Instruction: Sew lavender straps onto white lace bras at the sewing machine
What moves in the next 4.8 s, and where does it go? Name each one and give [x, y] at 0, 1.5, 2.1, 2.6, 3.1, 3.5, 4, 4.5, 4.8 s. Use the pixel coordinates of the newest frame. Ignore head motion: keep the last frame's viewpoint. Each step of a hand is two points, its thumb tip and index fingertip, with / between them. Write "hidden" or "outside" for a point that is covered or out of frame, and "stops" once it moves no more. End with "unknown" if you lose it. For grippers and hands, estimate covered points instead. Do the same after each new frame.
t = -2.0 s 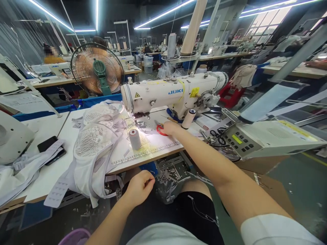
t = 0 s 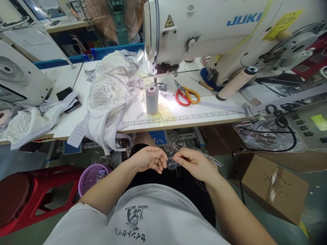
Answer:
needle with pale thread: [170, 159] [171, 157] [199, 152] [171, 157] [174, 158] [174, 152] [172, 156] [173, 154] [172, 156]
left hand: [166, 151]/[166, 160] [169, 154]/[166, 157] [158, 151]/[153, 153] [175, 157]/[171, 158] [173, 156]/[172, 158] [172, 155]/[169, 155] [176, 154]/[173, 155] stops
right hand: [174, 158]/[175, 163] [180, 159]/[176, 149] [271, 148]/[272, 149] [172, 158]/[170, 162] [177, 157]/[176, 161] [181, 156]/[176, 155] [172, 156]/[174, 160] [172, 155]/[178, 159] [169, 158]/[176, 161]

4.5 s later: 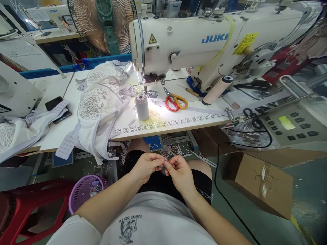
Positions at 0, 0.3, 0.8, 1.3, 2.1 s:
left hand: [167, 159]/[166, 161] [167, 160]/[164, 162] [162, 159]/[163, 163] [159, 162]/[162, 165] [163, 160]/[164, 164]
right hand: [164, 161]/[170, 165] [162, 164]/[168, 166] [165, 164]/[163, 163] [166, 163]/[168, 167] [166, 163]/[166, 169]

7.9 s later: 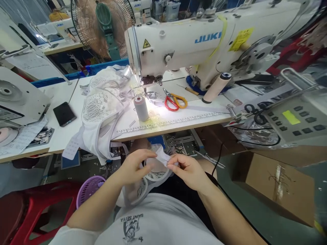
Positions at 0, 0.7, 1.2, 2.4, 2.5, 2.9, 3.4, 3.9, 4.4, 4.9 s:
white lace bra with lavender trim: [149, 176] [158, 166] [159, 166] [157, 170] [158, 170] [155, 173] [151, 177] [152, 180] [154, 177] [155, 177]
left hand: [153, 167]/[158, 159] [152, 155]/[155, 154] [173, 167]/[175, 159] [159, 152]/[160, 148] [159, 153]/[160, 148] [153, 149]/[154, 145] [158, 143]/[163, 140] [159, 158]/[161, 152] [153, 157]/[155, 157] [154, 167]/[158, 169]
right hand: [168, 165]/[168, 168] [187, 151]/[185, 153] [184, 154]/[184, 157] [178, 165]/[175, 166] [181, 155]/[180, 158] [170, 141]/[169, 145] [175, 129]/[176, 132] [175, 141]/[177, 146] [173, 151]/[171, 154] [178, 167]/[174, 169]

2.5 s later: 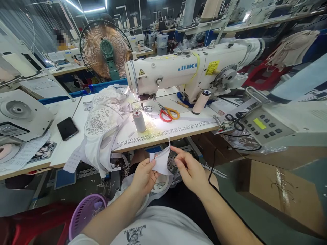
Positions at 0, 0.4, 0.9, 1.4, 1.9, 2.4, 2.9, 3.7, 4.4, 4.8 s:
white lace bra with lavender trim: [157, 177] [155, 179] [150, 181] [152, 185] [154, 184] [155, 183] [156, 180] [152, 181] stops
left hand: [157, 160]/[158, 156] [152, 156]/[153, 153] [155, 149]/[160, 147] [157, 163]/[159, 158] [152, 164]/[154, 164] [153, 174]/[157, 175] [153, 170]/[159, 170] [157, 164]/[154, 166] stops
right hand: [177, 161]/[176, 164] [166, 149]/[166, 152] [169, 137]/[170, 139] [170, 148]/[172, 152] [170, 157]/[168, 161] [175, 172]/[172, 174] [175, 167]/[171, 168] [163, 169]/[163, 173] [162, 171]/[161, 175] [163, 171]/[161, 176]

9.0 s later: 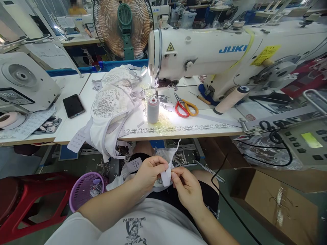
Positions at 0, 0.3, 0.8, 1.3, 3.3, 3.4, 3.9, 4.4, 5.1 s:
red and yellow scissors: [184, 106] [184, 106] [184, 106] [184, 106] [184, 106] [184, 106] [184, 106] [180, 106] [174, 168]
white lace bra with lavender trim: [160, 182] [160, 182] [161, 182] [161, 181] [160, 179] [162, 179] [154, 174] [149, 167] [154, 170]
needle with pale thread: hidden hidden hidden hidden hidden [227, 173] [173, 120] [173, 118] [172, 115]
left hand: [170, 165]/[167, 167] [171, 165]/[167, 168] [173, 165]/[168, 168] [173, 164]/[169, 166] [166, 162]/[161, 164] [167, 162]/[161, 163] [158, 148]/[155, 149] [150, 147]/[148, 148] [158, 147]/[156, 150]

